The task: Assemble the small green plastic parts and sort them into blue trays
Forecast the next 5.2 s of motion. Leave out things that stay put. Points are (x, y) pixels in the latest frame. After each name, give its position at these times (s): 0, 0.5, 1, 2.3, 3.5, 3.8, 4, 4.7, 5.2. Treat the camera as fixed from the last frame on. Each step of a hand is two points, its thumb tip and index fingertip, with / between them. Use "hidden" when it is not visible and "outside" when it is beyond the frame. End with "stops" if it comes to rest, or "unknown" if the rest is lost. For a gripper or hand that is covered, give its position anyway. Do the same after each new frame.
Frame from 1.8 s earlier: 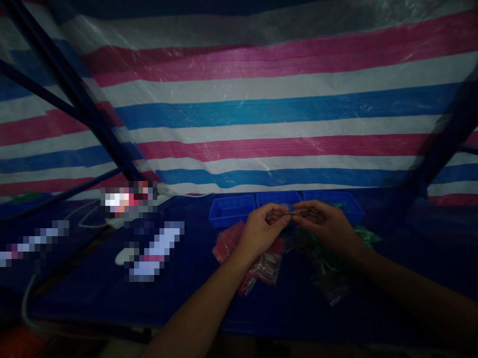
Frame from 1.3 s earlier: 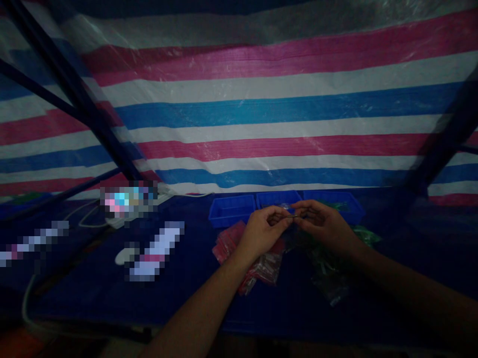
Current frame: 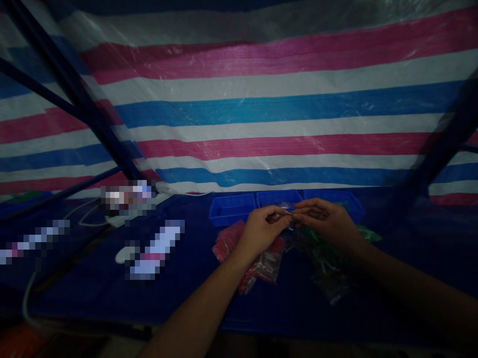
small clear zip bag: (291, 215) (295, 215) (286, 208) (284, 204) hidden hidden hidden hidden hidden
left hand: (293, 218)/(292, 219) (298, 219)/(302, 217) (293, 219)/(294, 218) (272, 201)/(274, 199) (302, 227)/(301, 218) (296, 223)/(298, 221) (294, 223)/(295, 220) (296, 222)/(292, 220) (296, 223)/(293, 216)
right hand: (297, 217)/(297, 210) (301, 213)/(302, 208) (300, 218)/(293, 213) (287, 255)/(277, 238) (302, 212)/(299, 209) (297, 216)/(295, 209) stops

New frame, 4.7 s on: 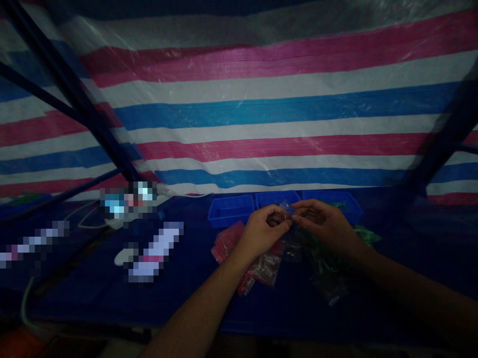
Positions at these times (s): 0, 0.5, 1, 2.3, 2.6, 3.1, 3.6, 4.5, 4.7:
left hand: (294, 223)/(290, 221) (295, 224)/(291, 217) (295, 224)/(297, 223) (292, 228)/(292, 231) (292, 229)/(293, 228) (296, 230)/(295, 228) (296, 224)/(293, 223) stops

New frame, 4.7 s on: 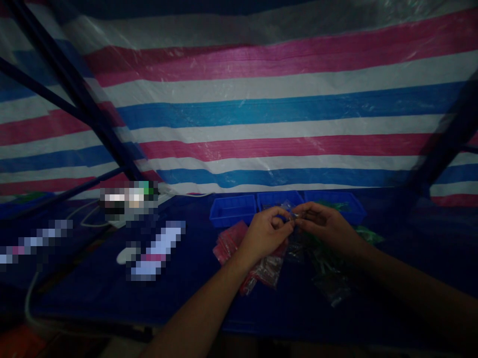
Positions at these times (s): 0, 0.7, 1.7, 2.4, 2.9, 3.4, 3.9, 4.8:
small clear zip bag: (293, 217) (299, 222) (294, 218) (292, 211) (288, 211) (285, 205) (282, 205) hidden
left hand: (296, 223)/(293, 223) (299, 228)/(299, 226) (296, 221)/(294, 216) (292, 213)/(293, 212) (289, 214)/(293, 216) (287, 209)/(291, 208) (313, 257)/(310, 241) (292, 216)/(286, 208)
right hand: (297, 223)/(294, 215) (298, 226)/(301, 221) (297, 222)/(298, 216) (303, 218)/(294, 217) (302, 222)/(293, 224) (305, 212)/(292, 206) (299, 219)/(288, 207) (294, 224)/(293, 212)

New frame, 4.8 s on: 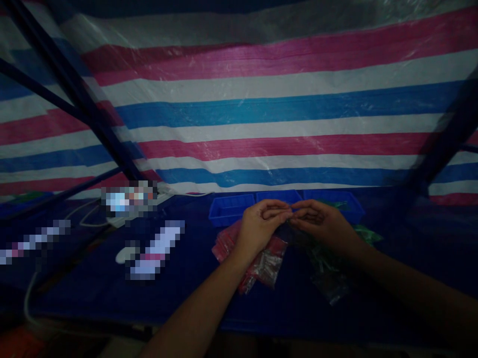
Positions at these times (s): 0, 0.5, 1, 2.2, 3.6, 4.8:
left hand: (291, 215)/(285, 207) (294, 219)/(288, 211) (297, 222)/(291, 214) (292, 228)/(292, 213) (294, 214)/(294, 215) (292, 218)/(297, 217)
right hand: (293, 223)/(292, 211) (293, 224)/(293, 211) (294, 227)/(294, 214) (295, 220)/(298, 211) (300, 210)/(299, 215) (295, 226)/(289, 209)

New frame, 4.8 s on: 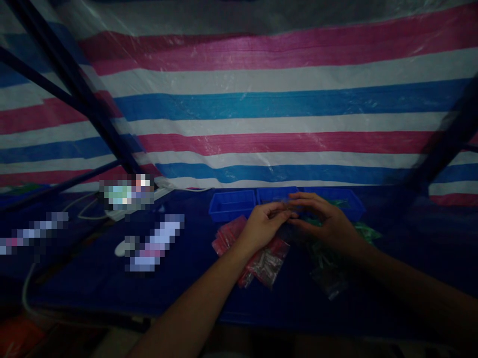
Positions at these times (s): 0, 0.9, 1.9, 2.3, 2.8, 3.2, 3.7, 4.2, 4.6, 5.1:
pink zip bag: (270, 265) (270, 265) (293, 209) (300, 199) (287, 202) (302, 198) (288, 203) (294, 201) (245, 190) (240, 204)
left hand: (292, 214)/(296, 213) (270, 192)/(271, 187) (289, 211)/(284, 200) (291, 212)/(285, 204) (290, 208)/(291, 204) (285, 206)/(282, 198) (286, 206)/(291, 204) (292, 211)/(285, 199) (237, 186)/(230, 172) (233, 197)/(233, 194)
right hand: (295, 222)/(289, 205) (280, 256)/(274, 241) (301, 208)/(305, 197) (305, 202)/(311, 200) (301, 209)/(305, 191) (308, 201)/(311, 198) (305, 204)/(305, 199) (307, 201)/(310, 196) (306, 201)/(302, 198) (300, 209)/(297, 205)

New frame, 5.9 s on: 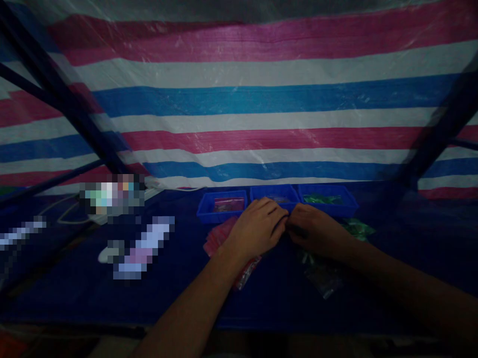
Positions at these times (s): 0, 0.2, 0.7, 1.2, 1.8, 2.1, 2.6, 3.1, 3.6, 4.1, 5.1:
small clear zip bag: hidden (285, 221) (285, 211) (286, 212) (288, 209) (289, 208) (285, 207) (287, 210) (285, 207) stops
left hand: (284, 222)/(290, 218) (284, 230)/(293, 207) (287, 219)/(292, 207) (285, 220)/(288, 209) (287, 216)/(291, 205) (288, 212)/(292, 204) (282, 210)/(280, 205) (288, 216)/(289, 212) (281, 218)/(282, 219) (280, 215)/(282, 217) (285, 217)/(290, 215)
right hand: (293, 231)/(288, 234) (292, 221)/(289, 220) (292, 214)/(293, 205) (292, 219)/(290, 208) (294, 212)/(295, 204) (297, 210)/(297, 203) (292, 211)/(293, 201) (291, 216)/(291, 205) (291, 215)/(293, 205) (292, 211)/(295, 203) (293, 211)/(292, 200)

